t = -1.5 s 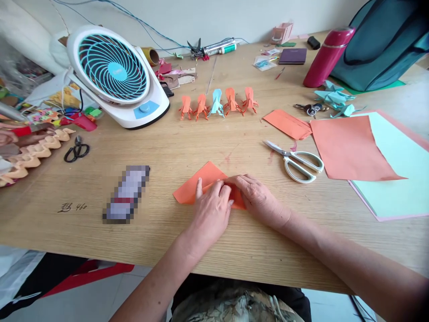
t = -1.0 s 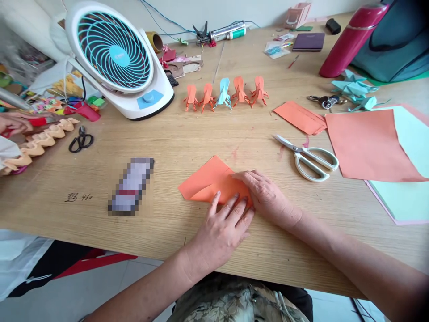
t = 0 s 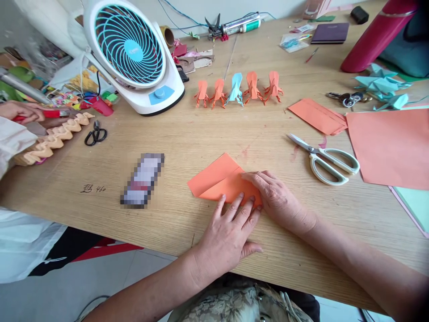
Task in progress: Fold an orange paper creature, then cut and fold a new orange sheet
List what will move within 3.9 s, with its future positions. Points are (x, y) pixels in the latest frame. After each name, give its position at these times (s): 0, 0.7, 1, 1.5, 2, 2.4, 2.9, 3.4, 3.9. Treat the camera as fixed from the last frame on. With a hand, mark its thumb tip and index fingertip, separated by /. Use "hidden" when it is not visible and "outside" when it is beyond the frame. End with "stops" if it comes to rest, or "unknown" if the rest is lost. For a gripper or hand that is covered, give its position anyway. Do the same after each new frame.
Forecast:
folded orange paper sheet: (225, 181) (225, 183) (225, 183) (226, 184) (234, 187) (229, 176) (231, 176) (231, 170) (252, 171)
left hand: (265, 249)/(261, 208) (241, 246)/(233, 205) (223, 235)/(215, 202) (213, 232)/(208, 201) (217, 209)/(221, 192) (243, 232)/(243, 194) (236, 207)/(241, 192) (245, 192)/(250, 190) (239, 183)/(244, 182)
right hand: (260, 193)/(240, 178) (263, 188)/(239, 177) (264, 189)/(238, 177) (264, 186)/(242, 178) (277, 194)/(268, 189) (260, 222)/(249, 203) (271, 211)/(256, 203) (273, 196)/(265, 198) (285, 191)/(275, 185)

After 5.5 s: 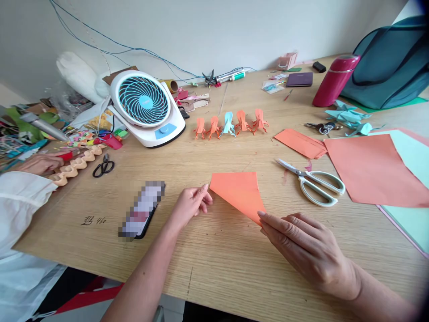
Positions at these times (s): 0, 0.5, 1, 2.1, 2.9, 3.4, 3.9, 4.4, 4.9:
folded orange paper sheet: (241, 192) (239, 193) (259, 178) (272, 181) (254, 236) (255, 230) (256, 218) (253, 215) (254, 215)
left hand: (210, 186)/(211, 202) (219, 178)/(220, 183) (229, 166)/(231, 175) (231, 172)/(228, 173) (230, 251)/(241, 231) (224, 252)/(238, 237) (228, 222)/(222, 228) (233, 214)/(226, 216) (237, 212)/(242, 210)
right hand: (279, 238)/(262, 230) (266, 252)/(254, 247) (289, 197)/(275, 185) (291, 195)/(285, 198) (281, 248)/(263, 233) (284, 258)/(265, 244) (274, 227)/(269, 221) (268, 219)/(261, 208) (269, 216)/(262, 211)

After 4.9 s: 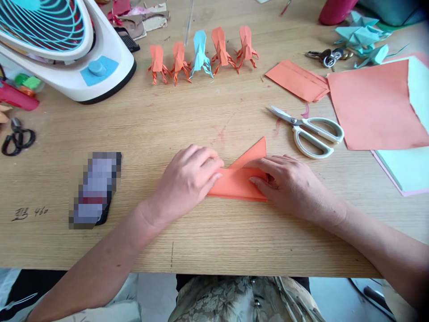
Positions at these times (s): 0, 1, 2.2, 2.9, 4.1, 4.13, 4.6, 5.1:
folded orange paper sheet: (239, 179) (243, 169) (228, 147) (235, 159) (251, 177) (252, 177) (262, 183) (262, 185)
left hand: (219, 179)/(224, 175) (220, 189)/(241, 178) (195, 165)/(185, 137) (205, 173)/(199, 146) (244, 180)/(259, 163) (245, 179)/(261, 163) stops
right hand: (256, 178)/(249, 173) (269, 189)/(254, 155) (300, 150)/(286, 159) (286, 167)/(273, 168) (265, 173)/(258, 181) (265, 172)/(259, 179) (273, 166)/(276, 169) (274, 163)/(270, 163)

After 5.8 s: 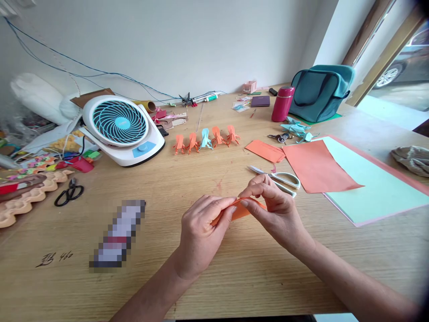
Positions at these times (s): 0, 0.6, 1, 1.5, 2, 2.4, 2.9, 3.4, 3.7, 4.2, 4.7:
folded orange paper sheet: (240, 209) (241, 215) (241, 221) (241, 220) (246, 196) (243, 196) (243, 195) (242, 193) (241, 192) (240, 192) (235, 210)
left hand: (231, 209)/(239, 204) (233, 207)/(239, 204) (235, 209)/(239, 206) (234, 210)/(240, 208) (212, 199)/(206, 187) (206, 195)/(203, 190) (203, 197)/(203, 191) (201, 195)/(202, 192) (199, 194)/(201, 190) (199, 194)/(201, 191) (191, 188)/(191, 192)
right hand: (243, 199)/(241, 201) (243, 201)/(242, 204) (241, 202)/(239, 205) (242, 203)/(241, 208) (269, 176)/(268, 179) (268, 179)/(269, 180) (269, 181)/(271, 180) (269, 183)/(269, 182) (269, 183)/(269, 182) (268, 183)/(270, 183) (262, 195)/(263, 196)

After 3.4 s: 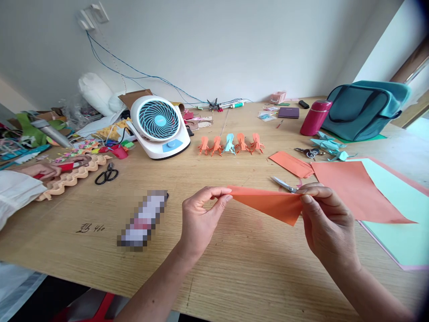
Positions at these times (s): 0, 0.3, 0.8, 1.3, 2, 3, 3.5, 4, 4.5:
folded orange paper sheet: (273, 202) (272, 201) (271, 201) (265, 217) (242, 244) (246, 240) (244, 242) stops
left hand: (230, 196)/(231, 193) (228, 195)/(230, 191) (228, 195)/(232, 192) (225, 188)/(224, 191) (244, 200)/(244, 203) (245, 215)/(256, 207) (249, 221)/(255, 206) (249, 225)/(254, 202) (246, 206)/(246, 209)
right hand: (304, 197)/(304, 196) (303, 197)/(304, 195) (303, 196)/(304, 196) (295, 208)/(295, 209) (274, 253)/(265, 247) (274, 261)/(259, 248) stops

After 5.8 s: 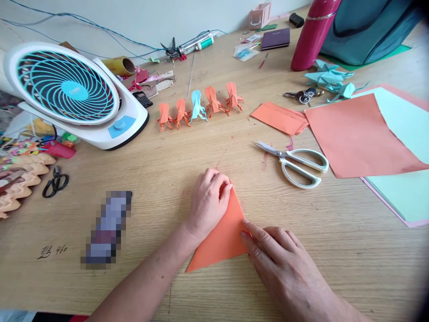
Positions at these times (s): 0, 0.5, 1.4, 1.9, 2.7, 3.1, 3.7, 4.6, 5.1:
folded orange paper sheet: (222, 234) (222, 234) (227, 236) (232, 240) (224, 235) (224, 232) (223, 231) (225, 229) (227, 228)
left hand: (227, 185)/(229, 187) (226, 202)/(234, 187) (239, 211)/(236, 186) (243, 212)/(237, 185) (238, 201)/(232, 189) (234, 189)/(227, 185) (233, 187)/(229, 184) stops
right hand: (259, 255)/(242, 236) (258, 254)/(242, 236) (259, 260)/(244, 241) (269, 273)/(252, 250) (270, 272)/(250, 253) (268, 266)/(250, 253) (246, 227)/(240, 208) (262, 250)/(252, 232) (274, 271)/(260, 253)

